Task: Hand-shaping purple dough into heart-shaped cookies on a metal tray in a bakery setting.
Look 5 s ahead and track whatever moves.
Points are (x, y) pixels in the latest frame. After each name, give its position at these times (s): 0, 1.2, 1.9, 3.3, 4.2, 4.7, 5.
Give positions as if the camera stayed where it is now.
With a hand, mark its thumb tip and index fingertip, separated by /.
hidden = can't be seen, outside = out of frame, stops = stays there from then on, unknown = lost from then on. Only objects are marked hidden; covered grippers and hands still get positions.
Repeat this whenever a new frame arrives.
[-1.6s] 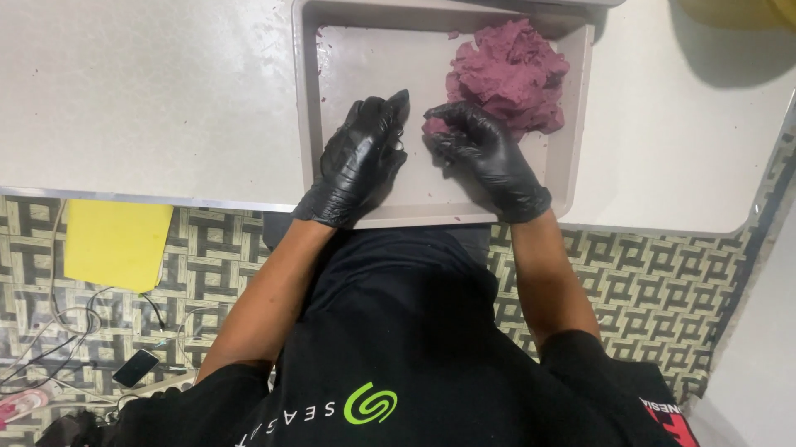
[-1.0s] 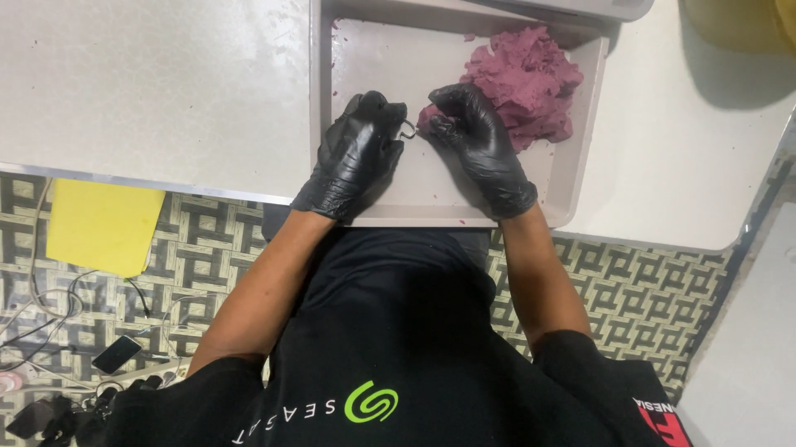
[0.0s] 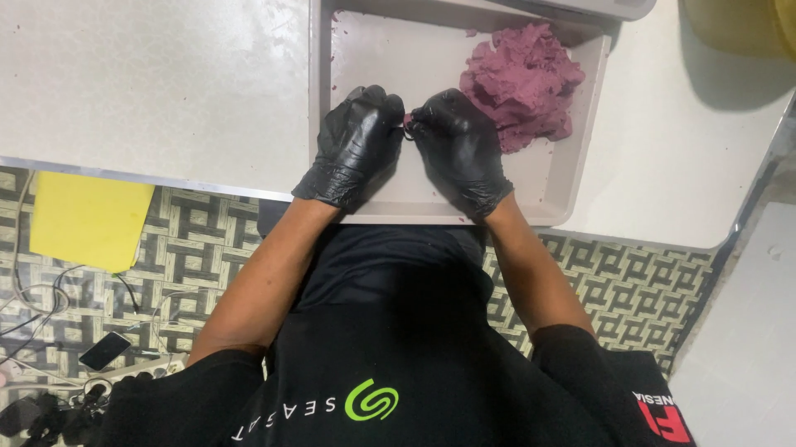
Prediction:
small piece of purple dough: (409, 120) (431, 134) (417, 127) hidden hidden (423, 133) (422, 130)
purple dough scrap: hidden hidden (430, 143) hidden hidden (454, 130) (446, 123)
left hand: (400, 133)/(399, 126) (391, 146)/(399, 111) (404, 130)/(406, 111) (410, 126)/(396, 122) (405, 179)/(414, 120) (412, 175)/(423, 113) (413, 191)/(419, 124)
right hand: (405, 124)/(405, 113) (411, 139)/(406, 126) (415, 139)/(422, 134) (427, 139)/(412, 120) (427, 148)/(422, 136) (436, 135)/(433, 113) (427, 126)/(423, 107)

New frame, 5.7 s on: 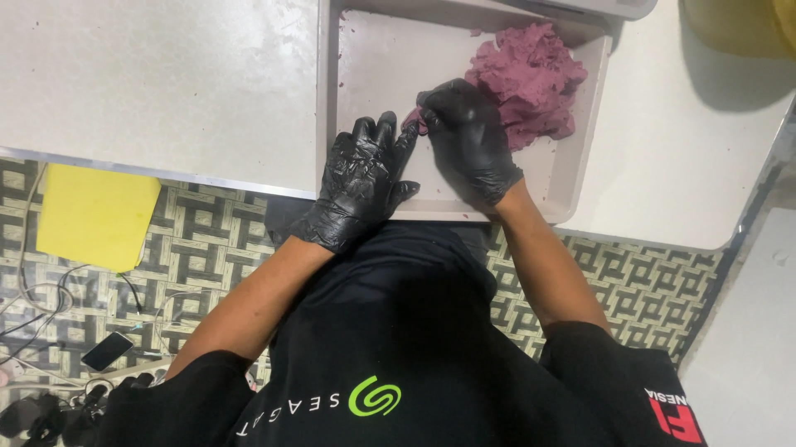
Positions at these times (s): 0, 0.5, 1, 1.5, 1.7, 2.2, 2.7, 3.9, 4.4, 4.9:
purple dough scrap: hidden hidden hidden hidden hidden (459, 104) (454, 121) hidden hidden hidden
left hand: (413, 183)/(416, 118) (412, 180)/(404, 119) (413, 183)/(405, 119) (409, 188)/(405, 123) (410, 186)/(405, 120) (417, 163)/(417, 95) (413, 175)/(426, 116) (410, 185)/(397, 134) (414, 184)/(400, 132) (412, 176)/(396, 130)
right hand: (423, 109)/(418, 106) (431, 137)/(430, 120) (433, 130)/(418, 101) (420, 139)/(433, 102) (414, 150)/(428, 118) (443, 131)/(452, 92) (447, 122)/(453, 116) (399, 135)/(394, 110) (414, 114)/(410, 116) (434, 93)/(416, 110)

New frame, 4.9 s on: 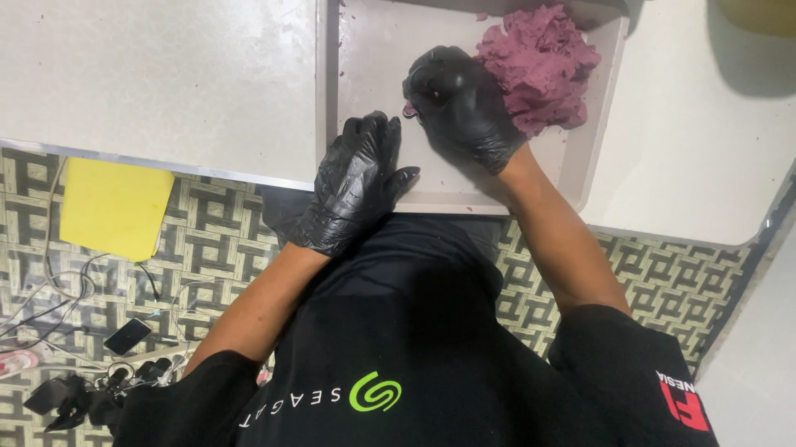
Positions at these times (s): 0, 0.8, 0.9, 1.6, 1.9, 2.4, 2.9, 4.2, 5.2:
left hand: (411, 170)/(395, 122) (418, 152)/(409, 101) (413, 163)/(409, 105) (414, 182)/(403, 114) (414, 182)/(400, 117) (415, 181)/(400, 118) (425, 175)/(410, 116) (426, 165)/(428, 104) (423, 161)/(410, 90)
right hand: (429, 84)/(411, 102) (440, 107)/(438, 102) (425, 115)/(436, 90) (413, 125)/(423, 127) (432, 105)/(410, 104) (423, 119)/(411, 116) (438, 125)/(415, 106) (449, 103)/(468, 86) (426, 111)/(423, 96)

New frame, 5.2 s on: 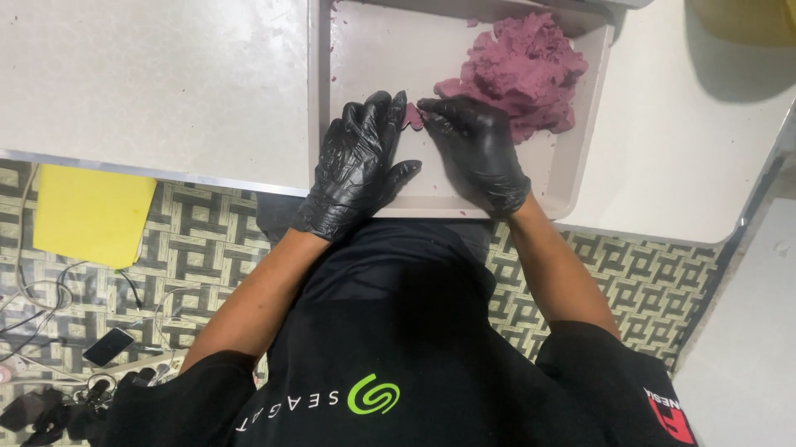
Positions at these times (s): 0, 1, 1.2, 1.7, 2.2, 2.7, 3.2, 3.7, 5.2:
left hand: (418, 163)/(404, 93) (413, 177)/(410, 112) (414, 181)/(412, 110) (411, 176)/(396, 108) (411, 178)/(395, 111) (412, 179)/(395, 113) (411, 177)/(393, 112) (393, 158)/(391, 117) (399, 141)/(391, 124)
right hand: (421, 115)/(418, 100) (420, 145)/(426, 134) (416, 146)/(426, 131) (428, 147)/(408, 121) (430, 138)/(414, 117) (413, 138)/(411, 118) (436, 126)/(412, 96) (439, 134)/(396, 110) (430, 137)/(424, 121)

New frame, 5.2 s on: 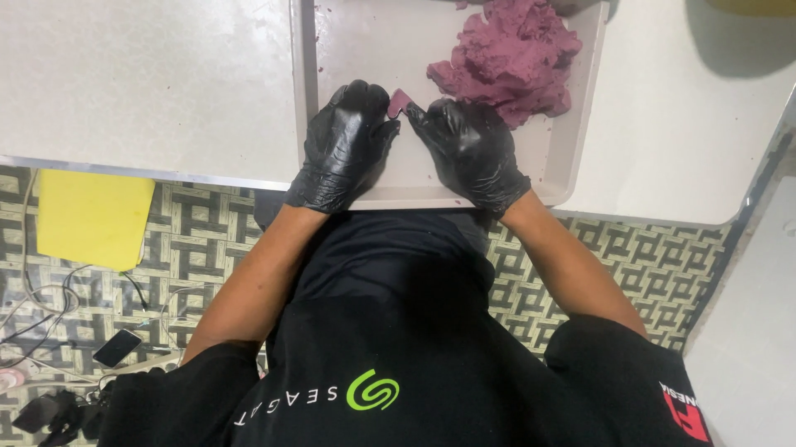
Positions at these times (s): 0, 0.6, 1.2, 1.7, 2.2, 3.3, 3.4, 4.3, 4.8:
left hand: (390, 131)/(381, 114) (391, 125)/(383, 110) (396, 111)/(378, 85) (391, 127)/(376, 93) (390, 138)/(377, 113) (385, 123)/(375, 89) (388, 120)/(378, 89) (398, 101)/(392, 112) (390, 104)/(388, 110)
right hand: (421, 125)/(414, 109) (413, 117)/(425, 108) (409, 98)/(405, 84) (406, 131)/(397, 91) (400, 138)/(392, 96) (403, 133)/(402, 87) (403, 135)/(405, 83) (413, 101)/(420, 101) (427, 105)/(417, 87)

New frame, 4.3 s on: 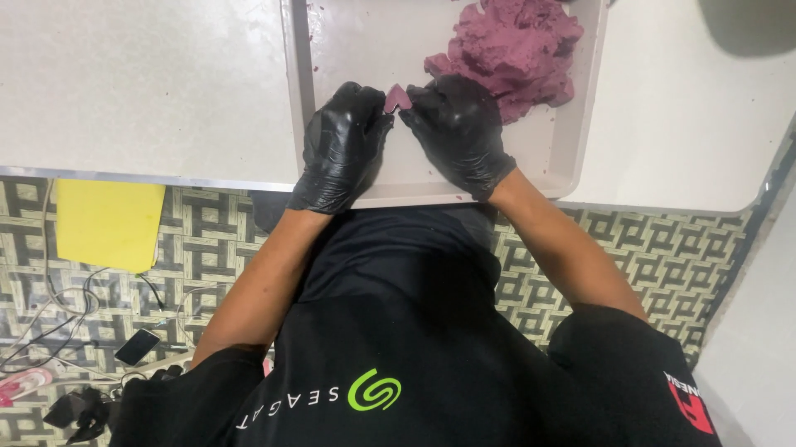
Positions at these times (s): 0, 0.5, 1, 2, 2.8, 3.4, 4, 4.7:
left hand: (390, 101)/(386, 111) (384, 104)/(382, 109) (379, 98)/(379, 103) (381, 98)/(377, 116) (379, 103)/(375, 98) (377, 93)/(367, 124) stops
right hand: (406, 100)/(413, 99) (420, 103)/(409, 85) (428, 107)/(392, 86) (443, 109)/(399, 85) (399, 123)/(391, 77) (395, 110)/(386, 96) (389, 105)/(385, 105) (394, 111)/(388, 88)

